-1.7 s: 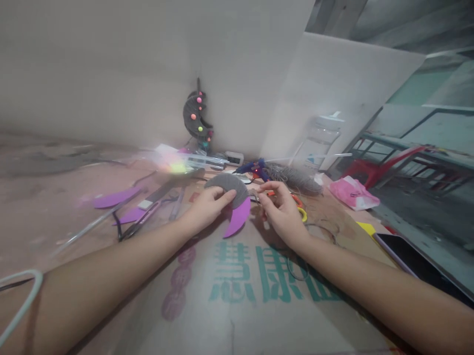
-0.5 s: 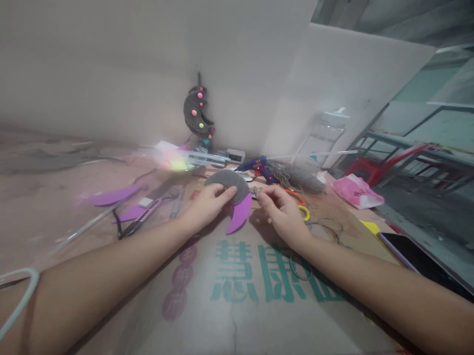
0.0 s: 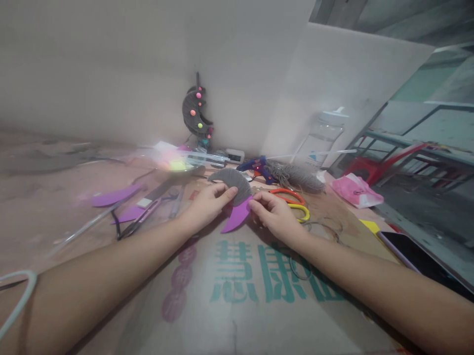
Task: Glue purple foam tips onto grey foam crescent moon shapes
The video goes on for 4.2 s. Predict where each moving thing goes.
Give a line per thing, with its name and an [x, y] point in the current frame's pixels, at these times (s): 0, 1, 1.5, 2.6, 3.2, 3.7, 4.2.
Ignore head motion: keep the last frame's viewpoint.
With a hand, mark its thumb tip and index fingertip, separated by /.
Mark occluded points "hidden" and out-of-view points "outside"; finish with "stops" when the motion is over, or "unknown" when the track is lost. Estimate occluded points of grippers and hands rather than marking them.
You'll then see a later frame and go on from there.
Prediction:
grey crescent moon with purple tip: [240, 189] [239, 189] [241, 191] [243, 186] [234, 189] [232, 181] [230, 183]
left hand: [238, 188]/[229, 206] [239, 189]/[227, 203] [241, 192]/[231, 207] [241, 190]/[236, 202] [238, 189]/[236, 203] [234, 182]/[230, 189] [232, 182]/[229, 190]
right hand: [247, 201]/[251, 209] [256, 193]/[252, 201] [251, 199]/[249, 203] [250, 200]/[254, 204] [253, 208]/[248, 205] [262, 190]/[264, 199] [271, 182]/[268, 169]

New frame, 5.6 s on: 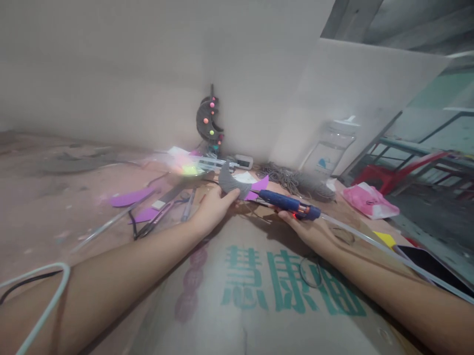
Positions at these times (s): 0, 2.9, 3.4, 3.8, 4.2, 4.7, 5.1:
blue hot glue gun: [290, 204] hidden [288, 205] [290, 202] [292, 200] [293, 199] [304, 195]

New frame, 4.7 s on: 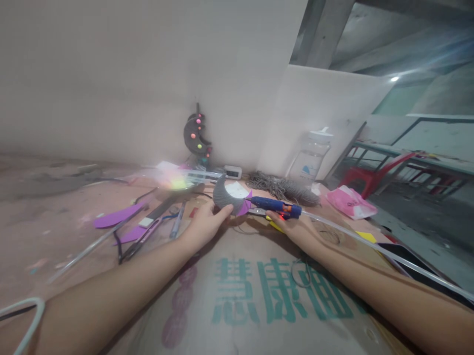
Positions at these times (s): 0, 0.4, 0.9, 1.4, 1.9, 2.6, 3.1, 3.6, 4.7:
grey crescent moon with purple tip: [230, 201] [229, 200] [228, 199] [230, 201] [229, 201] [227, 198] [232, 205] [236, 208] [236, 211]
blue hot glue gun: [276, 206] [285, 202] [288, 196] [275, 175] [251, 182] stops
left hand: [234, 206]/[231, 212] [231, 202]/[229, 210] [232, 202]/[229, 206] [233, 204]/[231, 208] [233, 203]/[230, 208] [232, 202]/[232, 207] [236, 210]/[234, 213] [239, 214]/[226, 189] [242, 223]/[244, 211]
right hand: [267, 209]/[268, 211] [275, 205]/[276, 220] [281, 199]/[276, 213] [270, 181]/[269, 187] [250, 188]/[253, 189] [245, 221]/[244, 213] [241, 225]/[240, 228] [257, 205]/[255, 208] [258, 206]/[257, 210]

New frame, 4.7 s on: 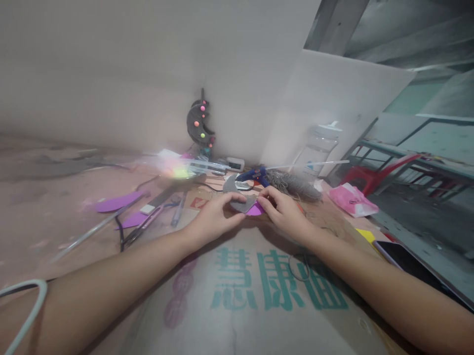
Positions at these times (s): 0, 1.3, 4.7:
left hand: [244, 215]/[246, 203] [232, 200]/[238, 200] [233, 202]/[238, 201]
right hand: [260, 199]/[259, 203] [258, 203]/[256, 205] [274, 185]/[267, 179]

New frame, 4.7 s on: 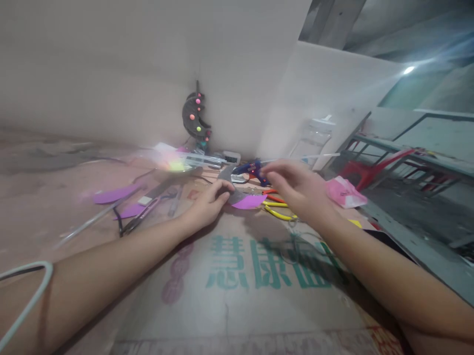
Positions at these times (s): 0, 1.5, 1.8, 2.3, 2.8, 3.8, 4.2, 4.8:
left hand: [228, 193]/[232, 192] [237, 194]/[237, 177] [233, 192]/[229, 169] [233, 195]/[236, 181] [235, 198]/[239, 184] [231, 194]/[233, 179] [230, 194]/[233, 179] [232, 190]/[223, 169]
right hand: [265, 176]/[259, 171] [248, 192]/[248, 199] [246, 196]/[243, 197] [244, 203]/[238, 197] [242, 203]/[242, 206] [245, 198]/[244, 200] [251, 190]/[251, 197] [274, 192]/[268, 184]

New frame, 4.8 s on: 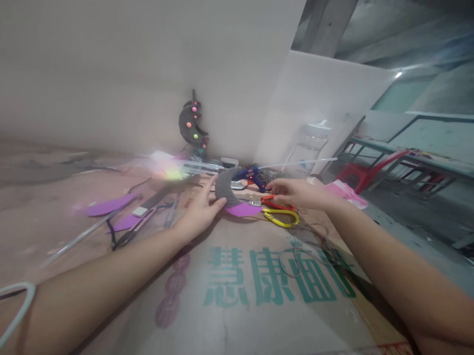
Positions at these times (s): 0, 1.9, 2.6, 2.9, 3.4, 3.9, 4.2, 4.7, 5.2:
scissors with red and yellow handles: [268, 206] [348, 140] [267, 195] [267, 196] [266, 197] [265, 199] [271, 193] [281, 193] [268, 203]
left hand: [230, 198]/[221, 176] [228, 194]/[227, 189] [229, 196]/[229, 189] [229, 196]/[230, 189] [230, 198]/[230, 190] [229, 201]/[231, 189] [228, 195]/[229, 189] [225, 200]/[230, 193] [229, 196]/[231, 194]
right hand: [273, 199]/[267, 191] [320, 151]/[324, 141] [266, 202]/[259, 192] [265, 204]/[257, 190] [266, 204]/[256, 191] [265, 203]/[257, 192] [267, 198]/[263, 187] [278, 203]/[277, 196] [273, 207]/[263, 198]

